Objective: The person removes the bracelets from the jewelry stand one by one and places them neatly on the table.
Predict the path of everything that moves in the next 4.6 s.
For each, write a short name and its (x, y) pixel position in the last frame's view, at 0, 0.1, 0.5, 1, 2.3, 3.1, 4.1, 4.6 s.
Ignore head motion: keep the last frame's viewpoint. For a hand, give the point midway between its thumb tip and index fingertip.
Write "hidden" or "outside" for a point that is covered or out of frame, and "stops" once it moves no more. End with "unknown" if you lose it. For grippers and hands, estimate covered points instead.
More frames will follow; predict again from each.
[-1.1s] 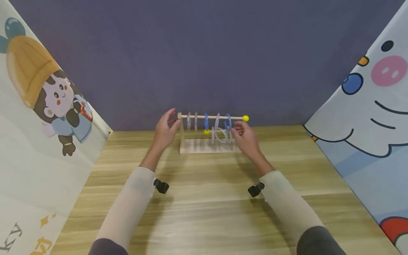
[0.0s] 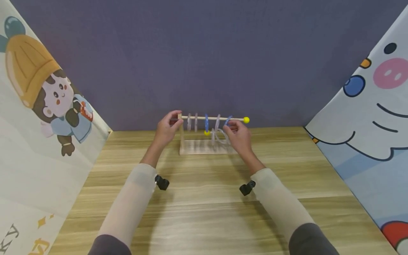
blue bangle bracelet: (228, 123) (228, 123) (228, 123) (231, 122) (249, 120) (251, 124) (229, 142) (218, 151)
right hand: (228, 125) (227, 125) (226, 124) (231, 124) (250, 122) (253, 129) (232, 149) (219, 159)

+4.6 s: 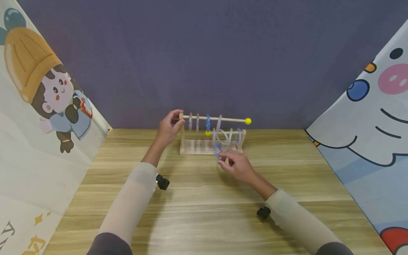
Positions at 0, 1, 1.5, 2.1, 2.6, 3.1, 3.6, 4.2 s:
blue bangle bracelet: (219, 152) (199, 170) (197, 174) (198, 177) stops
right hand: (220, 160) (200, 178) (198, 182) (199, 184) (200, 189) (200, 189) (200, 179) (205, 159)

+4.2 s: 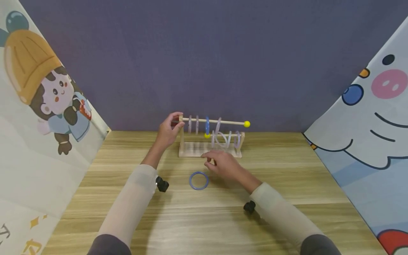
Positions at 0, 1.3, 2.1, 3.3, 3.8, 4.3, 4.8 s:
pale lilac bangle bracelet: (218, 127) (218, 127) (218, 127) (221, 126) (225, 125) (231, 125) (238, 124)
right hand: (204, 161) (220, 131) (217, 129) (220, 129) (225, 128) (231, 128) (239, 128)

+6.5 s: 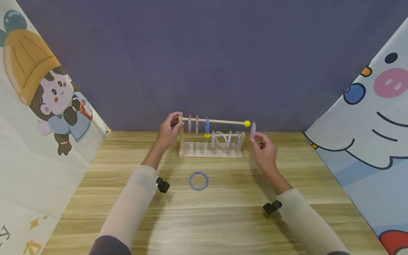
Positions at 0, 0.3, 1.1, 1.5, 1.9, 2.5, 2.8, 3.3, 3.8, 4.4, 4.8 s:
pale lilac bangle bracelet: (253, 131) (249, 136) (226, 157) (220, 171) (218, 178) stops
right hand: (254, 138) (251, 143) (231, 165) (223, 178) (221, 187) (221, 188) (221, 190) (221, 189) (220, 186) (220, 158) (220, 141)

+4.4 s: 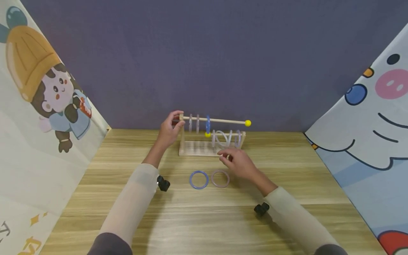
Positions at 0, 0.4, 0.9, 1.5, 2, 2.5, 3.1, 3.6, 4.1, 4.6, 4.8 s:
blue patterned bracelet: (208, 124) (208, 124) (208, 124) (208, 124) (208, 123) (209, 123) (214, 123) (221, 123) (229, 123) (237, 122) (240, 122)
right hand: (221, 157) (221, 141) (215, 129) (212, 127) (207, 126) (209, 127) (215, 127) (222, 126) (230, 126) (238, 125) (241, 125)

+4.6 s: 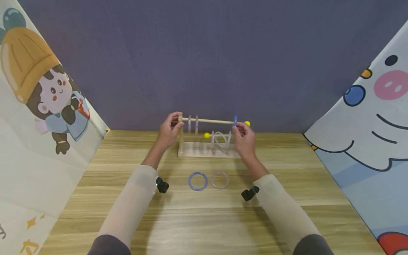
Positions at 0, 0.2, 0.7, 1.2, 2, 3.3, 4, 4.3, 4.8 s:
blue patterned bracelet: (235, 123) (238, 122) (243, 123) (249, 123) (253, 128) (243, 151) (238, 168) (238, 173) (238, 177)
right hand: (236, 126) (239, 126) (245, 126) (251, 127) (256, 133) (246, 160) (241, 177) (240, 181) (240, 188)

